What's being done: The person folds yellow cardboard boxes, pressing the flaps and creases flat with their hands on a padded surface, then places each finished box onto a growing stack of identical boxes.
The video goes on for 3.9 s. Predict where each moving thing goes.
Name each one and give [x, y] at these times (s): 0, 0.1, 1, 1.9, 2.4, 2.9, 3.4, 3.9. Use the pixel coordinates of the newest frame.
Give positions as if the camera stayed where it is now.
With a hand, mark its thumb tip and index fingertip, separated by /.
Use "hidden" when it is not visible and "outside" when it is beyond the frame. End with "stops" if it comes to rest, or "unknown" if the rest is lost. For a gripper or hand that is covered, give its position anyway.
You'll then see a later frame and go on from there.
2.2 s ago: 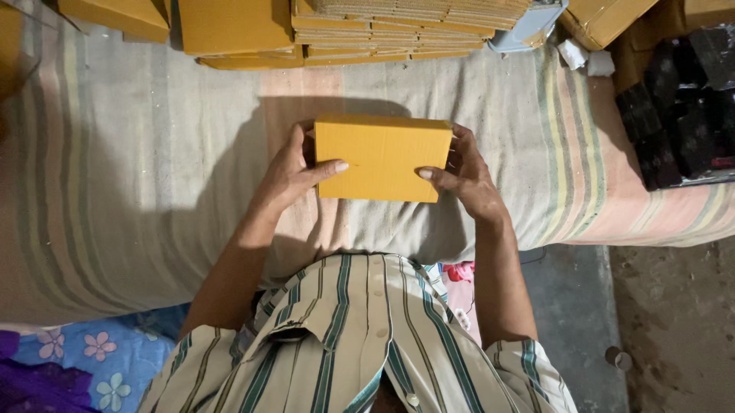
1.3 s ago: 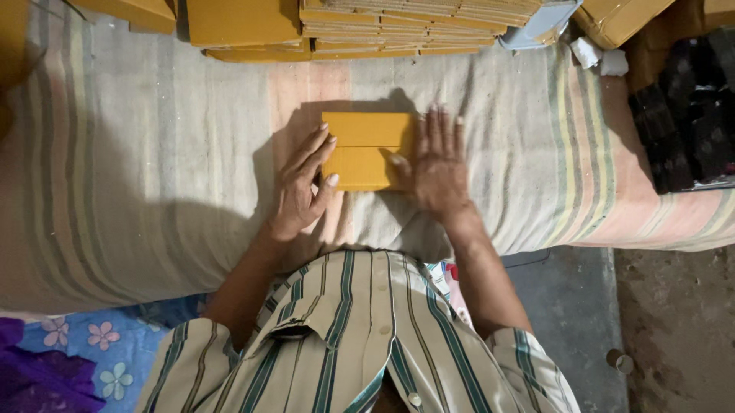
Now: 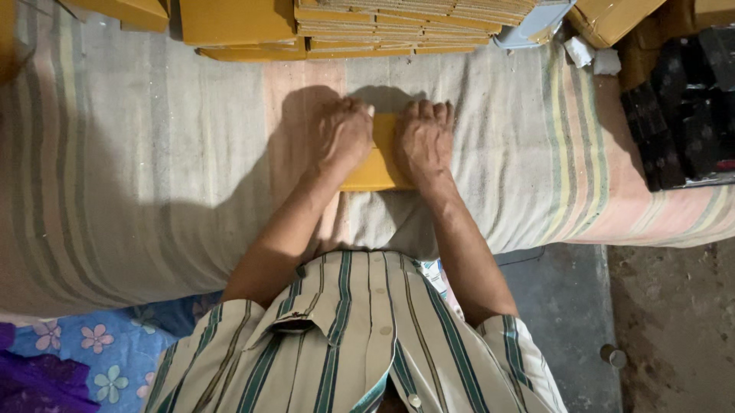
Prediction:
left hand: [365, 112]/[362, 115] [363, 102]/[357, 105] [374, 100]/[362, 77] [373, 95]/[365, 93] [374, 108]/[363, 108] [371, 215]/[365, 140] [359, 201]/[345, 131] [358, 201]/[344, 133]
right hand: [405, 120]/[413, 111] [388, 126]/[394, 100] [367, 134]/[373, 121] [369, 124]/[380, 114] [402, 114]/[412, 105] [370, 177]/[375, 126] [379, 194]/[412, 129] [385, 188]/[416, 130]

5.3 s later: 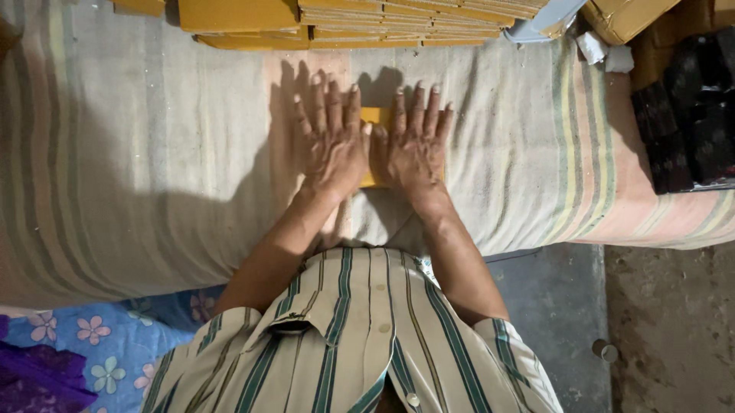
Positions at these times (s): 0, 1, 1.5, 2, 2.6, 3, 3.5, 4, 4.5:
left hand: [366, 126]/[350, 83] [365, 134]/[370, 97] [369, 154]/[370, 121] [362, 132]/[364, 108] [371, 112]/[357, 102] [364, 104]/[352, 109] [358, 96]/[346, 91] [362, 106]/[352, 107] [373, 106]/[364, 106]
right hand: [379, 127]/[404, 92] [373, 131]/[386, 92] [373, 163]/[383, 123] [375, 133]/[382, 102] [385, 115]/[400, 98] [408, 109]/[420, 107] [390, 117]/[408, 89] [399, 105]/[406, 107] [402, 107]/[415, 104]

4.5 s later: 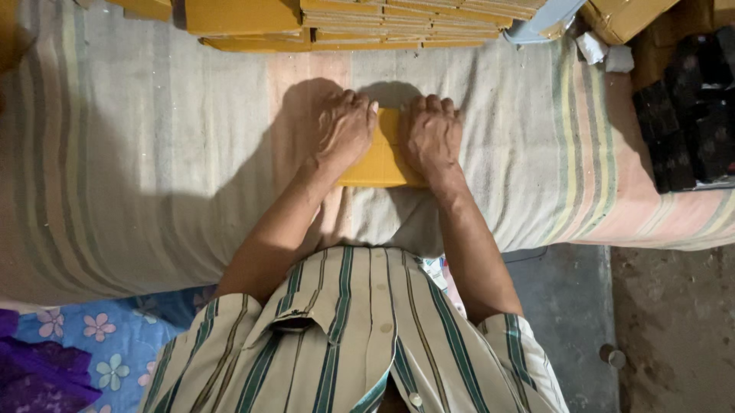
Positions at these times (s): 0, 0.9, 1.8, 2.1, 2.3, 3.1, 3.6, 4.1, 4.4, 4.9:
small yellow cardboard box: [386, 148] [384, 146] [382, 149] [382, 146] [381, 145] [383, 141] [381, 126] hidden hidden hidden
left hand: [375, 108]/[367, 108] [371, 109]/[365, 107] [355, 195]/[352, 137] [344, 156]/[341, 122] [331, 143]/[322, 110] [342, 135]/[329, 104] [317, 127]/[311, 102] outside [299, 116]/[297, 104] [215, 21]/[201, 18]
right hand: [404, 109]/[416, 106] [391, 113]/[402, 108] [386, 193]/[407, 128] [414, 166]/[439, 122] [377, 152]/[414, 109] [422, 134]/[442, 101] [466, 151]/[477, 119] [429, 163]/[454, 122] [419, 171]/[445, 127] [411, 169]/[440, 128]

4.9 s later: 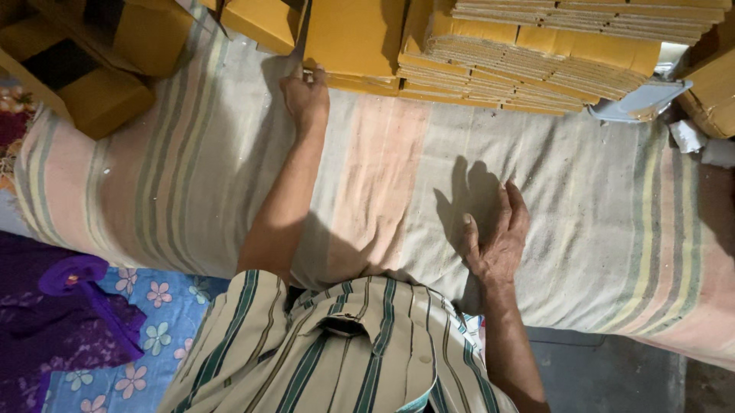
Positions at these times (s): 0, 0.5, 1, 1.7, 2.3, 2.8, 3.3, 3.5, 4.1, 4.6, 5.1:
larger yellow cardboard box: [355, 34] [355, 30] [251, 68] [464, 179] [458, 173] [463, 166] [465, 180] [469, 185] [460, 190] [459, 185] [457, 184]
left hand: [322, 59]/[311, 56] [318, 9]/[323, 23] [203, 107]/[182, 86] [357, 139]/[382, 133] [352, 187]/[385, 139] [384, 136]/[406, 98] [400, 143]/[414, 102] [430, 159]/[427, 108] [409, 168]/[428, 154] [404, 145]/[429, 138] [408, 157]/[429, 135]
right hand: [466, 218]/[504, 185] [464, 216]/[502, 184] [468, 216]/[501, 182] [577, 226]/[566, 193] [550, 204]/[531, 188] [573, 182]/[546, 155] [562, 190]/[544, 170] [522, 185]/[533, 166] [547, 200]/[528, 187] [542, 184]/[522, 165] [553, 223]/[521, 169]

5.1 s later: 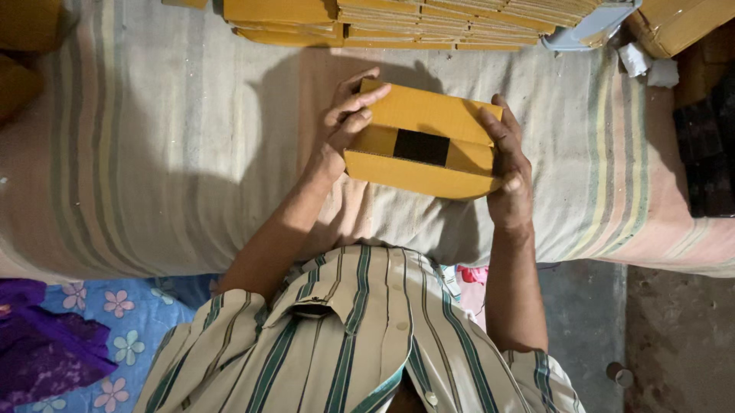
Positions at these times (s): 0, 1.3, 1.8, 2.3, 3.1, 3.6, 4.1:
left hand: [365, 115]/[384, 88] [352, 100]/[376, 74] [380, 113]/[379, 71] [431, 123]/[429, 75] [410, 110]/[400, 67] [462, 124]/[459, 86] [395, 106]/[389, 95]
right hand: [520, 167]/[482, 114] [388, 127]/[429, 80] [439, 128]/[475, 85] [452, 133]/[489, 91] [456, 142]/[488, 95] [463, 142]/[491, 96] [436, 134]/[466, 89]

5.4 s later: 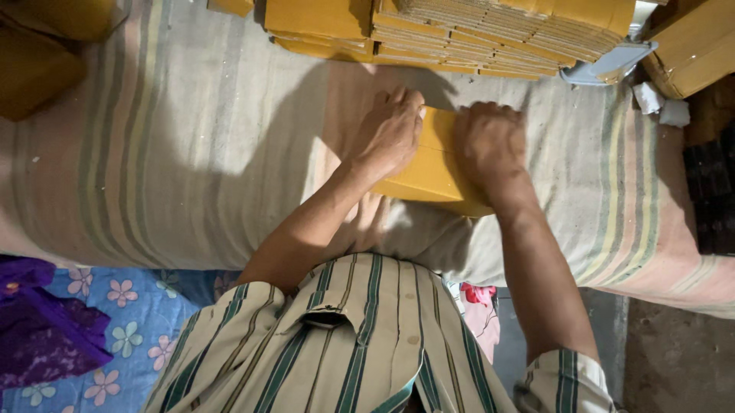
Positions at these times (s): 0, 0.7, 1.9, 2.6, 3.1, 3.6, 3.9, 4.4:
left hand: [418, 117]/[416, 107] [404, 108]/[402, 99] [419, 204]/[417, 127] [385, 198]/[390, 137] [391, 167]/[409, 140] [429, 205]/[408, 142] [442, 161]/[424, 114] [426, 114]/[431, 100]
right hand: [459, 122]/[472, 119] [440, 124]/[449, 122] [424, 205]/[485, 133] [460, 198]/[486, 150] [455, 207]/[476, 158] [419, 216]/[474, 161] [431, 196]/[466, 145] [449, 121]/[454, 113]

